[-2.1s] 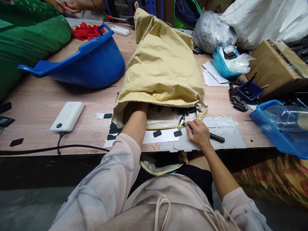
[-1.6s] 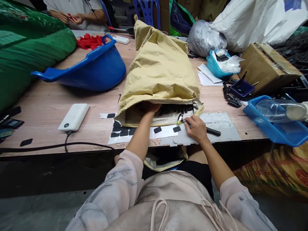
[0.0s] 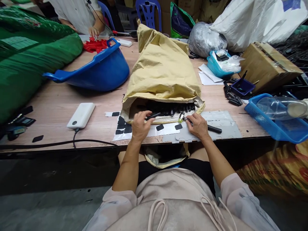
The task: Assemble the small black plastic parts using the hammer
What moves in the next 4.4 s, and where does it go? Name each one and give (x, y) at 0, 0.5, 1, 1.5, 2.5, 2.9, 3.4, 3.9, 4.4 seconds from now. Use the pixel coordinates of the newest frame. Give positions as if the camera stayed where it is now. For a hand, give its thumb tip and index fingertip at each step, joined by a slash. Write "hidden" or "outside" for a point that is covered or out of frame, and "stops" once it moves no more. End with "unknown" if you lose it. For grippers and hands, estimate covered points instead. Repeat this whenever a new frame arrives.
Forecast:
small hammer with yellow-green tip and black handle: (200, 124) (200, 125) (196, 131) (191, 135) (203, 125) stops
slim black plastic part: (153, 116) (171, 126) (172, 126) (171, 126) (172, 127) (173, 127) (182, 149) hidden hidden
left hand: (153, 118)/(153, 114) (170, 130)/(170, 124) (171, 129)/(170, 125) (171, 129)/(172, 125) (171, 129)/(171, 126) (171, 129)/(170, 126) (179, 150)/(181, 146) (170, 162)/(173, 156) (161, 114)/(160, 111)
right hand: (187, 120)/(186, 119) (187, 119)/(186, 118) (184, 123)/(179, 118) (179, 128)/(173, 123) (191, 118)/(188, 115) (190, 120)/(188, 117) stops

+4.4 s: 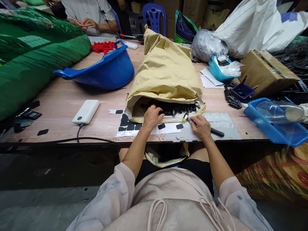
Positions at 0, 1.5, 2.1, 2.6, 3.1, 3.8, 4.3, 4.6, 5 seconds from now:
small hammer with yellow-green tip and black handle: (203, 126) (192, 133) (195, 135) (203, 126) stops
slim black plastic part: (160, 112) (173, 125) (173, 126) (174, 126) (184, 154) hidden hidden hidden hidden
left hand: (163, 114)/(163, 111) (174, 128)/(172, 126) (173, 128)/(173, 125) (172, 128)/(172, 125) (182, 157)/(183, 152) (178, 161)/(179, 161) (147, 113)/(146, 111) (166, 124)/(166, 121) (173, 128)/(172, 124)
right hand: (191, 120)/(189, 118) (180, 127)/(175, 122) (183, 127)/(178, 124) (191, 120)/(188, 117) stops

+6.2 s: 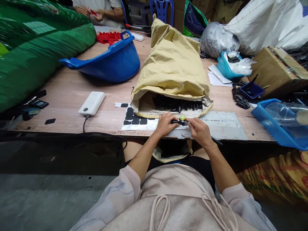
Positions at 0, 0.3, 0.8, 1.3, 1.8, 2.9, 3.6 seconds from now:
small hammer with yellow-green tip and black handle: (200, 130) (208, 123) (207, 123) (207, 123) (207, 123) (202, 127) (202, 129)
slim black plastic part: (179, 122) (178, 123) (183, 136) hidden hidden hidden hidden
slim black plastic part: hidden hidden hidden hidden (160, 105) (177, 122) (177, 122)
left hand: (178, 124)/(177, 121) (177, 125)/(177, 121) (183, 139)/(183, 137) (173, 155)/(175, 151) (164, 105)/(164, 104) (178, 124)/(177, 121) (178, 124)/(178, 121)
right hand: (189, 123)/(184, 119) (196, 117)/(193, 114) (195, 118)/(193, 115) (195, 118)/(193, 115) (195, 118)/(192, 115) (191, 120)/(187, 115) (190, 122)/(185, 117)

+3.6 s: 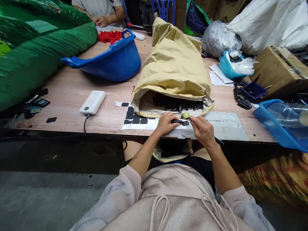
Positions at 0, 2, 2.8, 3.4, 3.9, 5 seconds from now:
small hammer with yellow-green tip and black handle: (204, 129) (208, 125) (208, 125) (208, 125) (197, 130) (208, 125)
right hand: (192, 122)/(186, 117) (196, 119)/(194, 116) (196, 119)/(194, 116) (197, 118)/(195, 116) (186, 124)/(180, 118) (197, 118)/(194, 115)

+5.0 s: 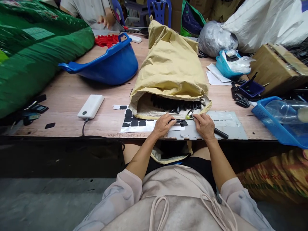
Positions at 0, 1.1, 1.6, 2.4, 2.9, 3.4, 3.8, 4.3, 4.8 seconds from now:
small hammer with yellow-green tip and black handle: (206, 125) (206, 125) (207, 125) (207, 126) (206, 125) (197, 132) (193, 132) (203, 128) (207, 126)
left hand: (175, 120)/(175, 122) (173, 152)/(174, 150) (168, 114)/(169, 116) (156, 100)/(153, 98) (174, 125)/(174, 122) stops
right hand: (196, 119)/(193, 115) (195, 119)/(192, 116) (195, 119)/(192, 116) (195, 118)/(192, 115) (195, 119)/(193, 115) (187, 123)/(182, 118) (182, 123)/(177, 119) (191, 120)/(188, 115) (196, 118)/(194, 115)

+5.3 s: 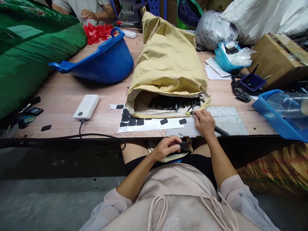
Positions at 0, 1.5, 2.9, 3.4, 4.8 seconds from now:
small hammer with yellow-green tip and black handle: (207, 122) (207, 122) (196, 130) (206, 123) (205, 123)
left hand: (180, 146)/(180, 145) (169, 120)/(170, 117) (173, 123)/(173, 120) (172, 123)/(173, 120) (173, 155)/(175, 153)
right hand: (195, 115)/(193, 112) (195, 115)/(193, 111) (184, 122)/(179, 118) (194, 115)/(191, 112) (193, 117)/(190, 113)

